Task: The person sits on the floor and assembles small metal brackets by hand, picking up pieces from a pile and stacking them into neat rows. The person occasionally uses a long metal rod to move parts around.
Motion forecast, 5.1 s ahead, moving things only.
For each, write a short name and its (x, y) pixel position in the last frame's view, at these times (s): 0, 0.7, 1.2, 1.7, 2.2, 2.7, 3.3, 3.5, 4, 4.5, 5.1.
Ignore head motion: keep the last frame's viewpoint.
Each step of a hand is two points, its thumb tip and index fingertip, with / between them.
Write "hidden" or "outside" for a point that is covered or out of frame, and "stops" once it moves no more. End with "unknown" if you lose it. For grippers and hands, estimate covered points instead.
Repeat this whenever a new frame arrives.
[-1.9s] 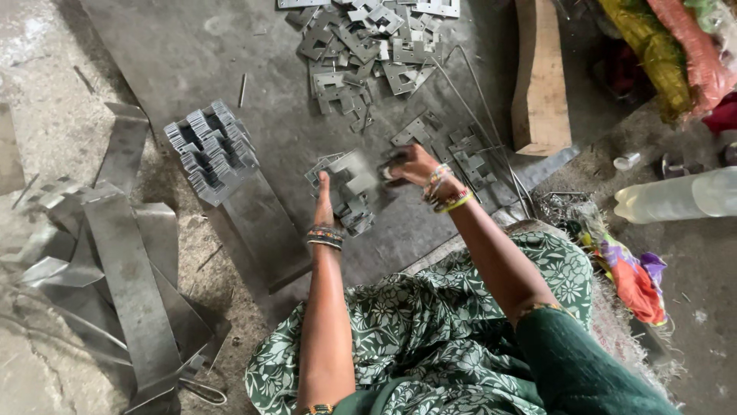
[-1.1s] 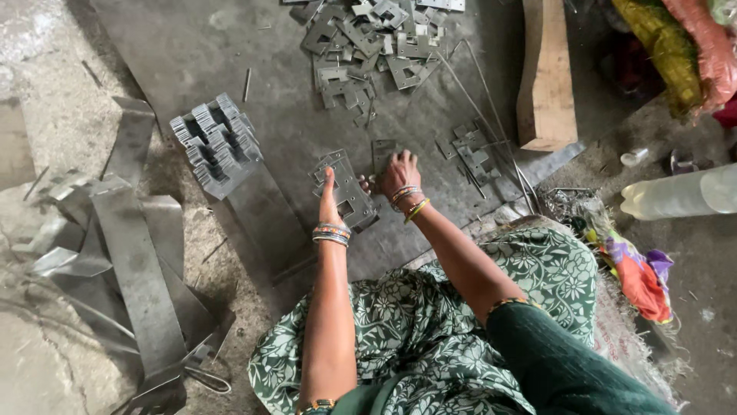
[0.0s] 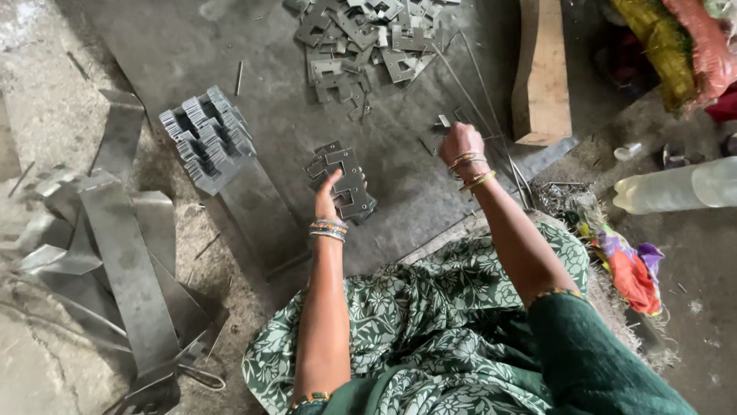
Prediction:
stack of E-shaped metal plates: (344, 182) (343, 184) (334, 184) (334, 187) (380, 186) (378, 205) (350, 209) (342, 184) (230, 173) (231, 182) (231, 182)
E-shaped metal plate: (451, 129) (396, 148) (392, 151) (366, 165) hidden hidden hidden hidden hidden hidden hidden
left hand: (337, 164)/(347, 161) (308, 160)/(343, 159) (294, 165)/(325, 160) (302, 165)/(323, 163) (369, 201)/(360, 177) (385, 211)/(360, 186) (300, 162)/(306, 167) (329, 193)/(324, 183) (354, 241)/(329, 215) (326, 217)/(307, 205) (366, 225)/(348, 220)
right hand: (445, 138)/(452, 135) (388, 140)/(395, 130) (383, 150)/(409, 133) (360, 162)/(368, 144) (388, 195)/(399, 149) (374, 221)/(369, 192) (350, 219)/(345, 187) (327, 218)/(350, 174) (240, 216)/(199, 189) (357, 217)/(347, 179) (639, 294)/(669, 278)

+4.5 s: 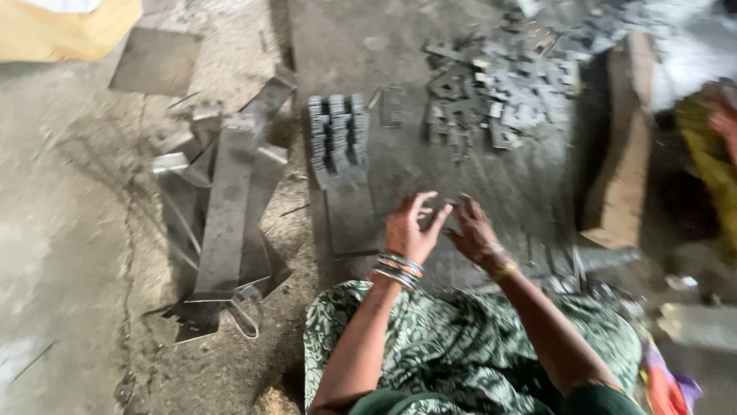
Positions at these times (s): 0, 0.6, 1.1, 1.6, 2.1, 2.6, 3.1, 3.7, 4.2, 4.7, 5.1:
long bent wire rod: (570, 190) (570, 190) (570, 190) (570, 190) (570, 190) (570, 190) (570, 190) (570, 190) (562, 191) (602, 142) (537, 117)
left hand: (449, 209)/(434, 195) (469, 232)/(451, 224) (515, 283)/(496, 264) (520, 302)/(524, 297) (431, 328)/(432, 307) (470, 300)/(483, 284) (504, 382)/(512, 374) (484, 326)/(487, 292) (401, 252)/(391, 232) (390, 234)/(367, 214) (391, 227)/(371, 211)
right hand: (446, 230)/(454, 196) (688, 398)/(723, 391) outside outside (657, 413)/(650, 398) (644, 413)/(641, 397) outside/(638, 404) (606, 304)/(614, 285) (569, 252)/(585, 247) (591, 177)/(609, 173) (554, 149)/(567, 142)

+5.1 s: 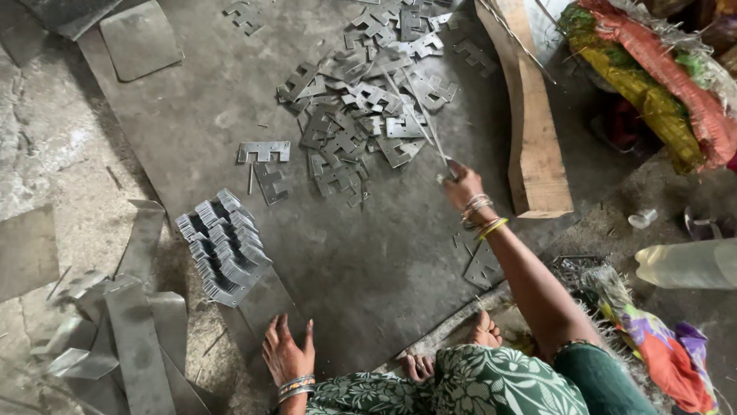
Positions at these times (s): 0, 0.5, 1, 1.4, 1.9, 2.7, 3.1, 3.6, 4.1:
long bent wire rod: (420, 115) (460, 49) (476, 61) (467, 51) (478, 94) (524, 121) (500, 140) (448, 125) (436, 112)
right hand: (437, 160)/(449, 142) (439, 95)/(445, 89) (459, 88)/(478, 78) (465, 80)/(479, 78) (476, 140)/(490, 129) (539, 212)/(557, 188) (512, 206)/(525, 189) (464, 184)/(475, 169) (425, 165)/(427, 158)

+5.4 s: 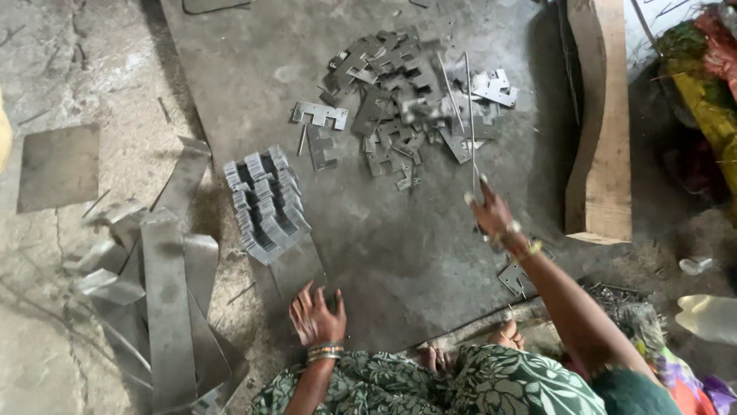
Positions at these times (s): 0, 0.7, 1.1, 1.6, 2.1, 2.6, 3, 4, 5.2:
long bent wire rod: (470, 127) (351, 151) (417, 196) (382, 80) (430, 176) (489, 211) (554, 127) (541, 221) (546, 173)
pile of loose E-shaped metal plates: (409, 101) (411, 118) (420, 125) (423, 121) (427, 148) (432, 151) (433, 153) (406, 192) (411, 192)
E-shaped metal plate: (321, 148) (321, 148) (337, 200) (336, 203) (336, 203) hidden hidden hidden hidden
E-shaped metal plate: (320, 115) (320, 115) (348, 159) (348, 163) hidden hidden hidden hidden hidden
left hand: (337, 291)/(321, 288) (335, 293)/(317, 291) (334, 294)/(316, 291) (335, 292)/(317, 290) (335, 294)/(315, 290) (341, 295)/(323, 289) (352, 304)/(337, 297) (381, 313)/(366, 305) (379, 321)/(367, 314)
right hand: (461, 185)/(478, 157) (421, 208)/(416, 190) (475, 228)/(470, 210) (404, 145)/(412, 121) (492, 245)/(490, 219) (561, 245)/(565, 232) (546, 186)/(548, 190) (528, 315)/(543, 277) (559, 275)/(579, 256)

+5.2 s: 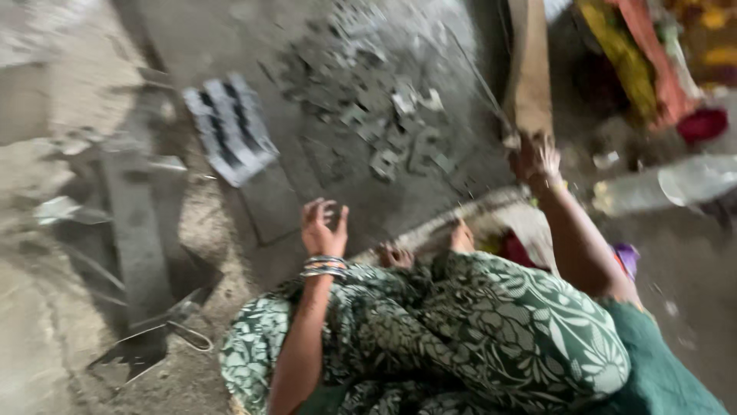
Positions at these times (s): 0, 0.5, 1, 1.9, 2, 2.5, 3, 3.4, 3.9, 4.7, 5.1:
long bent wire rod: (480, 81) (513, 91) stops
stack of E-shaped metal plates: hidden hidden hidden (356, 192) (357, 193) (357, 188) (359, 191) (359, 207) (358, 209) (357, 205) (353, 203)
E-shaped metal plate: hidden (476, 165) (404, 171) hidden hidden hidden hidden hidden hidden hidden hidden
E-shaped metal plate: hidden hidden hidden hidden hidden (421, 117) (413, 151) (373, 187) (370, 194) hidden hidden
E-shaped metal plate: hidden hidden hidden hidden hidden hidden hidden hidden hidden (409, 150) (446, 88)
left hand: (344, 209)/(332, 204) (344, 207)/(338, 208) (362, 180)/(381, 190) (352, 187)/(355, 190) (354, 187)/(357, 189) (360, 186)/(361, 190) (354, 187)/(357, 192) (362, 197)/(354, 196) stops
right hand: (494, 155)/(508, 137) (471, 163)/(495, 153) (413, 167)/(406, 152) (429, 159)/(414, 153) (431, 157)/(424, 153) (430, 136)/(414, 123) (421, 158)/(404, 146) (397, 186)/(394, 176) (393, 186)/(379, 171) (406, 163)/(400, 148) (418, 179)/(428, 163)

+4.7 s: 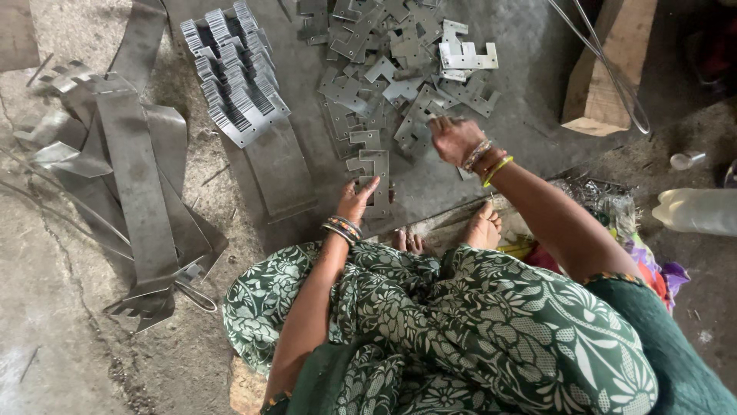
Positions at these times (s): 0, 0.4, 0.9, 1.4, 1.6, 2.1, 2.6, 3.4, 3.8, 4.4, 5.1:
stack of E-shaped metal plates: (373, 184) (369, 182) (372, 185) (361, 187) (359, 183) (359, 194) (359, 197) (359, 191) stops
E-shaped metal plate: (443, 118) (504, 43) stops
E-shaped metal plate: hidden (452, 146) (458, 150) (508, 135) stops
E-shaped metal plate: hidden (417, 122) (417, 122) (403, 125) (384, 137) hidden hidden hidden hidden hidden hidden
left hand: (377, 174)/(372, 172) (378, 175)/(373, 170) (366, 164)/(372, 165) (375, 179)/(371, 168) (358, 168)/(360, 168) (369, 179)/(366, 174) (368, 182)/(358, 176) (361, 176)/(358, 173) (366, 173)/(370, 170) stops
right hand: (437, 141)/(432, 122) (448, 160)/(463, 141) (461, 157)/(455, 142) (411, 153)/(397, 135) (411, 143)/(405, 131) (432, 119)/(419, 110) (460, 73)/(450, 36) (465, 83)/(439, 57) (459, 84)/(449, 54) (443, 143)/(434, 135) (456, 91)/(481, 73)

